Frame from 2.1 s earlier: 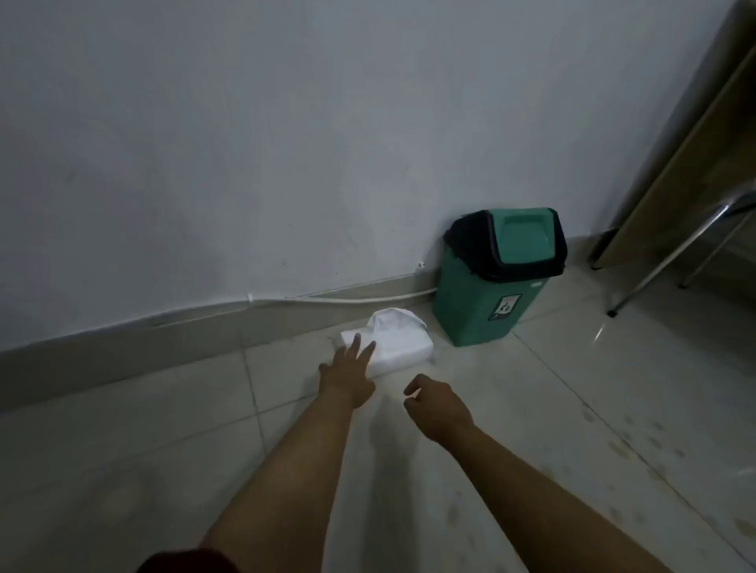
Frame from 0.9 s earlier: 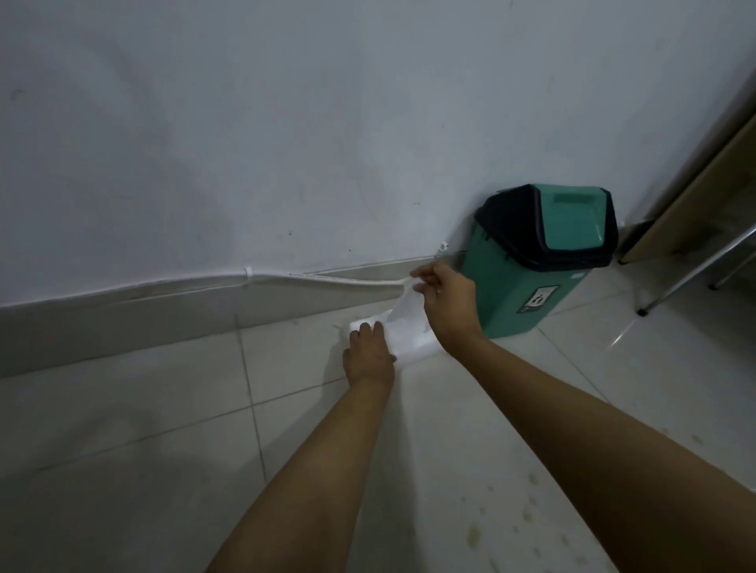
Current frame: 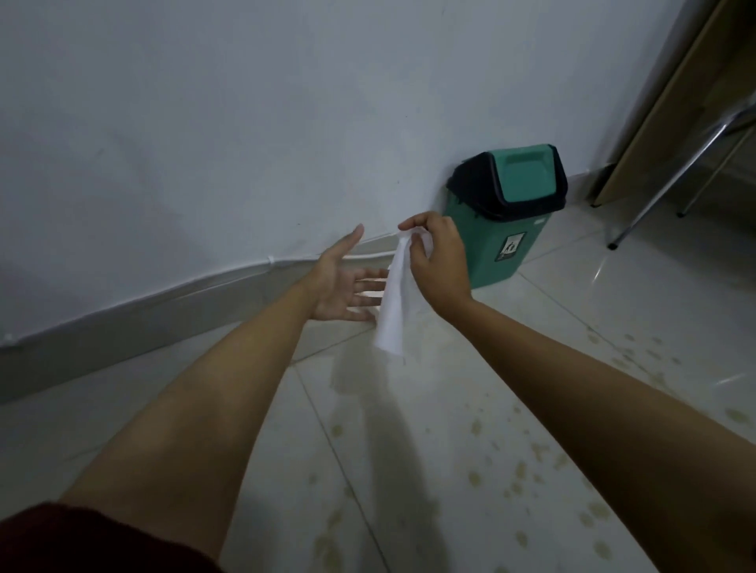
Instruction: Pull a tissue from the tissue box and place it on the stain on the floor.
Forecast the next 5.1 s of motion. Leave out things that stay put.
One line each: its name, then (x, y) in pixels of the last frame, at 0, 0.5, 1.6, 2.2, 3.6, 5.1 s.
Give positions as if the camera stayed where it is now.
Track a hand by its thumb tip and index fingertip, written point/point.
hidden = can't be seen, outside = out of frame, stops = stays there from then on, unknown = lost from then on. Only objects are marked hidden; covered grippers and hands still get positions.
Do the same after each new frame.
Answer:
white tissue sheet: (393, 298) (338, 378) (328, 515) (328, 529) (352, 514) (352, 514)
left hand: (375, 239)/(394, 282) (312, 339)/(321, 348) (289, 481)/(282, 478) (333, 511)/(331, 450) (403, 348)/(397, 312) (410, 341)/(402, 301)
right hand: (416, 239)/(404, 228) (388, 300)/(378, 298) (365, 434)/(349, 427) (372, 442)/(360, 430) (419, 309)/(420, 294) (430, 226)/(424, 229)

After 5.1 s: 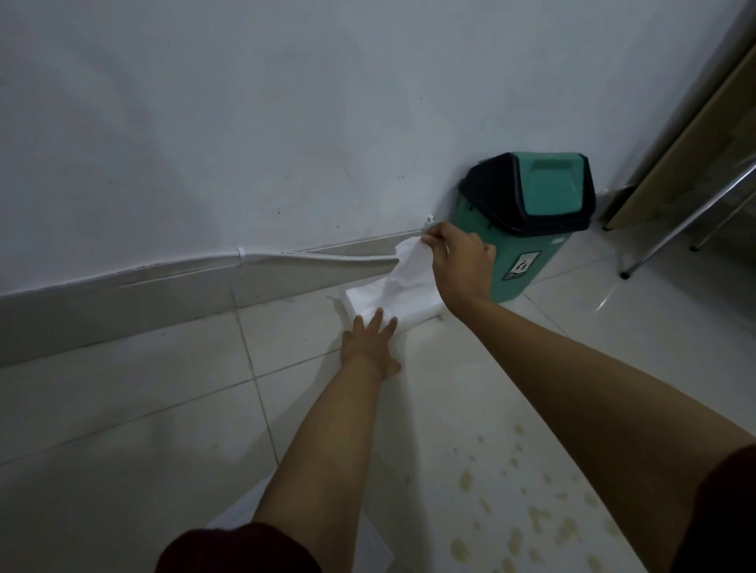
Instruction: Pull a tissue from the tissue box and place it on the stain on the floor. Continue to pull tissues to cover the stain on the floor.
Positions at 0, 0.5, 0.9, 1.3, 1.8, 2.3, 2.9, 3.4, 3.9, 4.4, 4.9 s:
white tissue sheet: (411, 274) (395, 251) (420, 290) (448, 319) (383, 412) (302, 554) outside outside outside outside outside
left hand: (397, 365)/(393, 315) (398, 308)/(365, 288) (406, 311)/(408, 298) (447, 315)/(444, 312) (393, 434)/(375, 410) outside outside outside outside outside (365, 496)/(340, 409)
right hand: (436, 232)/(428, 235) (453, 215)/(453, 222) (495, 241)/(492, 251) (541, 287)/(560, 280) (502, 390)/(504, 384) (398, 543)/(410, 518) outside outside outside outside (443, 503)/(447, 466)

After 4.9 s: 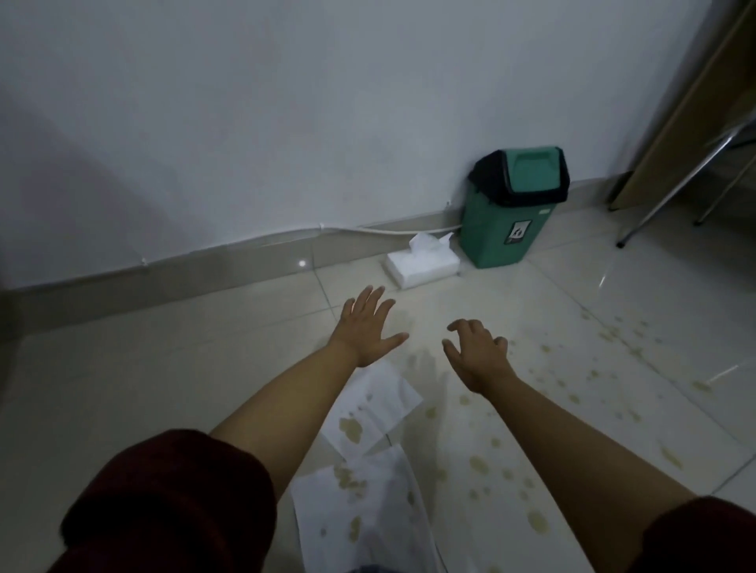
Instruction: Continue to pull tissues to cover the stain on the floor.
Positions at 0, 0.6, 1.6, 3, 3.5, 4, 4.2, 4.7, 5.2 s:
white tissue pack: (423, 266) (423, 266) (438, 282) (431, 286) (441, 285) stops
white tissue sheet: (430, 243) (430, 243) (430, 243) (433, 216) (428, 281) (451, 415) (442, 451) outside outside
left hand: (404, 332)/(390, 297) (424, 295)/(404, 271) (417, 294)/(417, 281) (411, 200)/(410, 205) (394, 261)/(411, 262) (420, 356)/(416, 360) (403, 404)/(415, 415) (373, 542)/(364, 541) outside
right hand: (447, 339)/(451, 329) (459, 320)/(461, 311) (448, 307)/(450, 289) (444, 293)/(451, 274) (488, 287)/(472, 275) (447, 346)/(441, 354) (455, 394)/(459, 414) (433, 496)/(435, 515) (451, 530)/(449, 530)

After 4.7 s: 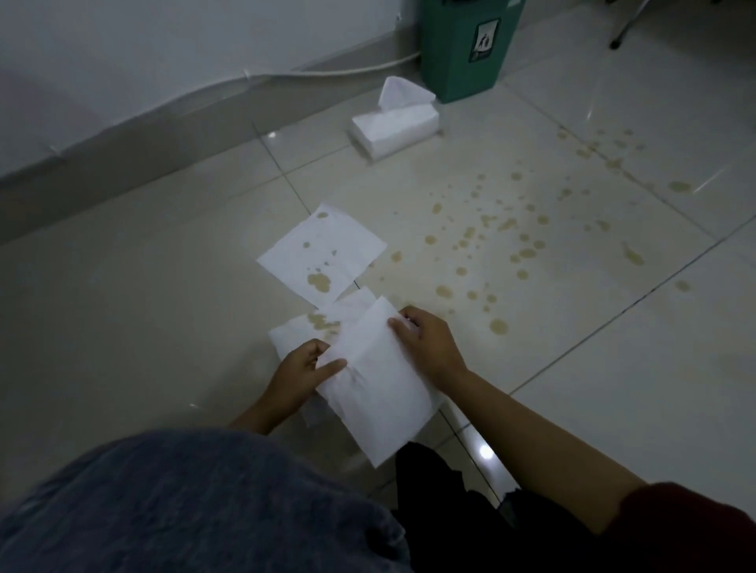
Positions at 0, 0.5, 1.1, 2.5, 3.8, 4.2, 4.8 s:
white tissue sheet: (317, 333) (317, 333) (317, 333) (317, 333) (327, 364) (326, 366) (326, 389)
white tissue sheet: (380, 380) (400, 404) (399, 410) (429, 409) (416, 420) (422, 417) (414, 436)
left hand: (344, 362)/(337, 363) (358, 400)/(346, 395) (371, 384)/(360, 340) (376, 206)/(347, 206) (361, 388)/(355, 346) (363, 400)/(355, 361) (358, 403)/(350, 366)
right hand: (394, 319)/(399, 334) (413, 342)/(414, 345) (398, 366)/(402, 335) (396, 258)/(380, 241) (371, 423)/(387, 381) (394, 408)/(406, 367) (372, 411)/(380, 371)

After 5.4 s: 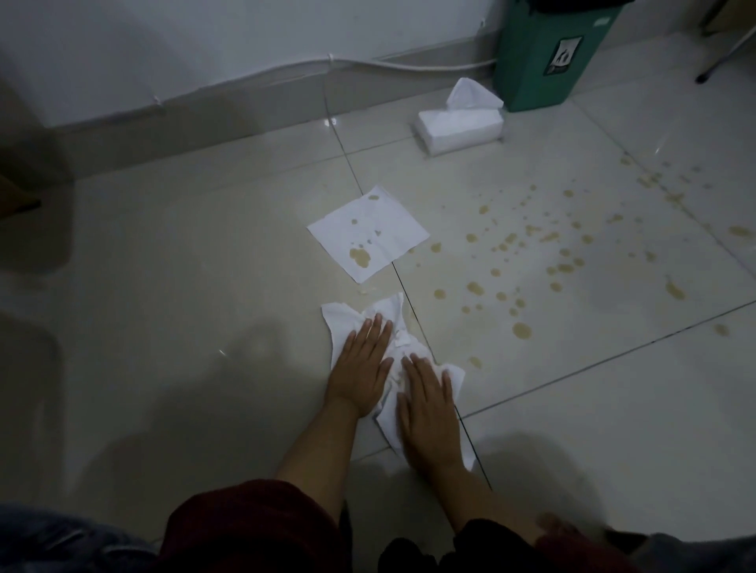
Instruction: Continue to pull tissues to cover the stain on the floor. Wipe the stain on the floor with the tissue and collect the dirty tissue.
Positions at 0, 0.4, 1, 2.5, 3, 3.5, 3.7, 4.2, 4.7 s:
white tissue sheet: (369, 233) (369, 233) (369, 233) (367, 220) (362, 212) (365, 213) (362, 209) hidden hidden
white tissue sheet: (363, 334) (362, 315) (354, 311) (355, 252) hidden hidden hidden hidden hidden
white tissue sheet: (425, 396) (419, 353) (405, 335) (384, 284) (378, 261) (375, 236) (370, 230) (374, 228) (367, 201)
left hand: (388, 354)/(386, 320) (387, 334)/(386, 302) (369, 330)/(368, 300) (363, 266)/(341, 233) (368, 242)/(354, 214) (362, 235)/(362, 218) (358, 230)/(363, 225) (326, 210)/(327, 201) (324, 206)/(328, 200)
right hand: (401, 391)/(404, 368) (401, 350)/(418, 319) (387, 333)/(391, 304) (380, 261)/(392, 228) (381, 233)/(378, 215) (380, 231)/(389, 217) (375, 217)/(379, 205) (364, 232)/(367, 210) (359, 200)/(361, 182)

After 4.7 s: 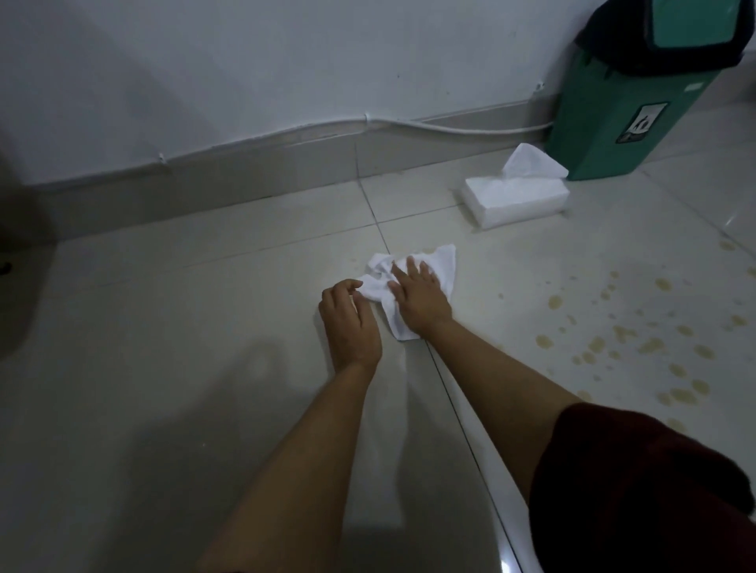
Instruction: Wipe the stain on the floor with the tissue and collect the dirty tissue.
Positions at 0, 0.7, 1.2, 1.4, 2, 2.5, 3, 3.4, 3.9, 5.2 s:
white tissue sheet: (408, 289) (408, 294) (409, 366) (421, 400) (433, 534) outside (458, 534) (452, 518) (468, 559) (563, 390)
left hand: (352, 296)/(357, 286) (347, 300)/(354, 292) (334, 320)/(343, 316) (344, 342)/(356, 337) (371, 433)/(387, 436) (386, 438)/(401, 443) (393, 422)/(407, 427) (377, 415)/(392, 418) (402, 413)/(417, 417) (513, 367)/(529, 400)
right hand: (395, 283)/(396, 259) (392, 290)/(394, 267) (376, 381)/(376, 346) (394, 424)/(386, 385) outside/(390, 514) outside (439, 570)/(424, 509) (435, 550)/(420, 494) outside/(431, 538) (605, 367)/(607, 321)

